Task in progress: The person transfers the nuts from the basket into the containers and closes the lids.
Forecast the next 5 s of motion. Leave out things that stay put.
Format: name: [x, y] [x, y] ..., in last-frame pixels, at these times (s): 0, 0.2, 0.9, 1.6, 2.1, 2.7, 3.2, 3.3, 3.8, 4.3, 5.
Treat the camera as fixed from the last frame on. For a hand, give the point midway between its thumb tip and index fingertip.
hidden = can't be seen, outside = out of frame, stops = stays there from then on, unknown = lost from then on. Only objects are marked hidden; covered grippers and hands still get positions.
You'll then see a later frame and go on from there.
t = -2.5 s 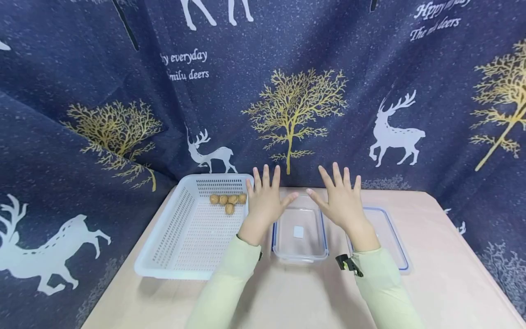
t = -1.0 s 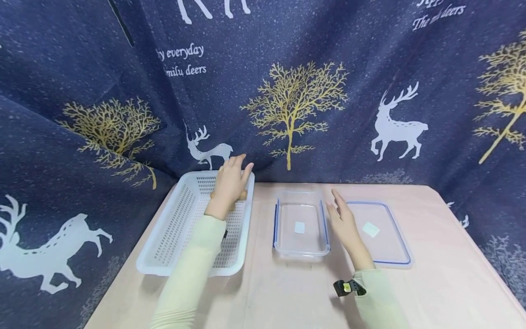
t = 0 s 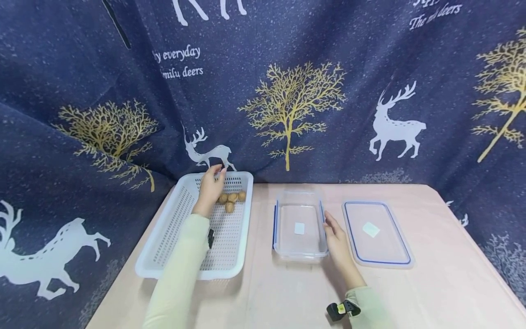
brown walnut: [215, 198] [215, 198] [215, 198] [215, 198] [212, 199] [208, 187] [208, 177] [211, 175] [225, 164] [249, 153] [292, 161]
left hand: [221, 167] [214, 172] [207, 187] [211, 196] [213, 196] [207, 185] [206, 173] [207, 171] [221, 161] [246, 151] [289, 158]

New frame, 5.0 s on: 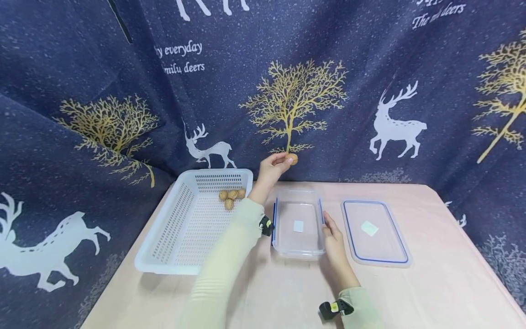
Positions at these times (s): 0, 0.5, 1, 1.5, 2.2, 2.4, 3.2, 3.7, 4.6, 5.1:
brown walnut: [293, 159] [301, 172] [305, 181] [309, 188] [311, 199] [312, 201] [307, 244] stops
left hand: [289, 156] [299, 170] [304, 179] [308, 189] [310, 198] [311, 201] [308, 201] [299, 185] [256, 161] [235, 165]

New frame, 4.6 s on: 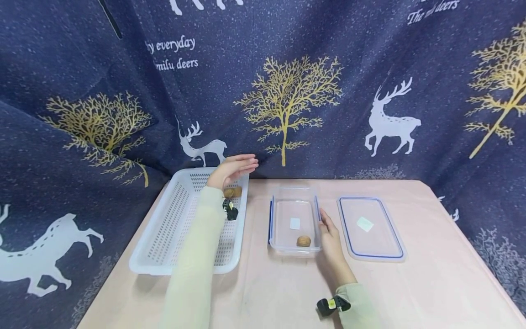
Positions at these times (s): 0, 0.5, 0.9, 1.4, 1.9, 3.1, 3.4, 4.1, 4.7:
brown walnut: [219, 194] [219, 194] [219, 194] [219, 194] [219, 194] [219, 193] [217, 191] [224, 169] [247, 153]
left hand: [252, 159] [231, 164] [219, 175] [215, 184] [213, 188] [216, 193] [215, 190] [218, 169] [241, 152]

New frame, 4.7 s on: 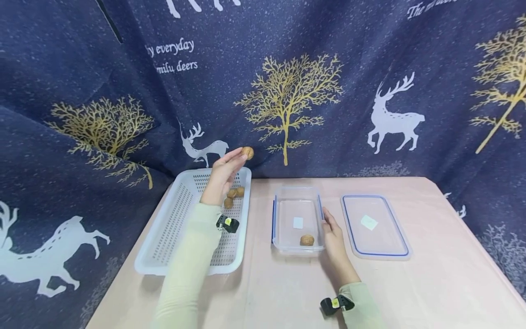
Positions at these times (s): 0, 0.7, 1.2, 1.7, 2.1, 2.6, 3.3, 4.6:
brown walnut: [247, 153] [305, 166] [311, 195] [312, 214] [312, 220] [311, 225] stops
left hand: [242, 153] [299, 166] [308, 195] [310, 214] [311, 222] [310, 220] [304, 186] [230, 170]

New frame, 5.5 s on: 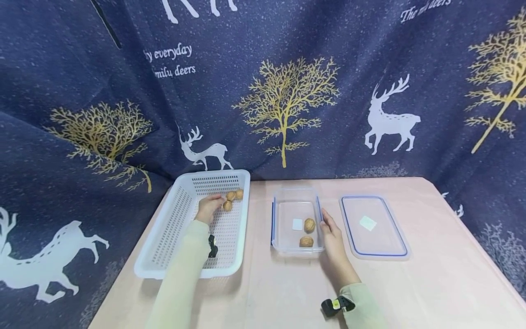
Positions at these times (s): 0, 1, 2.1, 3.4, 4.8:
brown walnut: [228, 206] [228, 206] [228, 187] [272, 166] [304, 202]
left hand: [221, 199] [225, 202] [224, 185] [268, 163] [302, 199]

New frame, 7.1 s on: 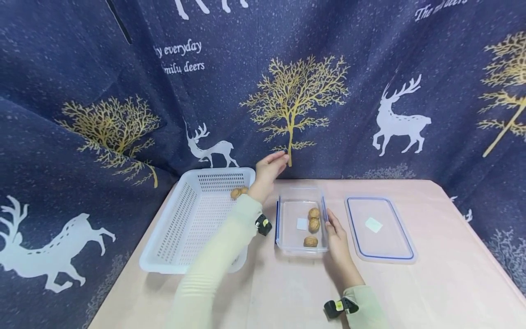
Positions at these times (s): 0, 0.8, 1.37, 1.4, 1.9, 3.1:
left hand: [286, 154] [231, 161] [225, 179] [225, 180] [227, 190] [233, 196]

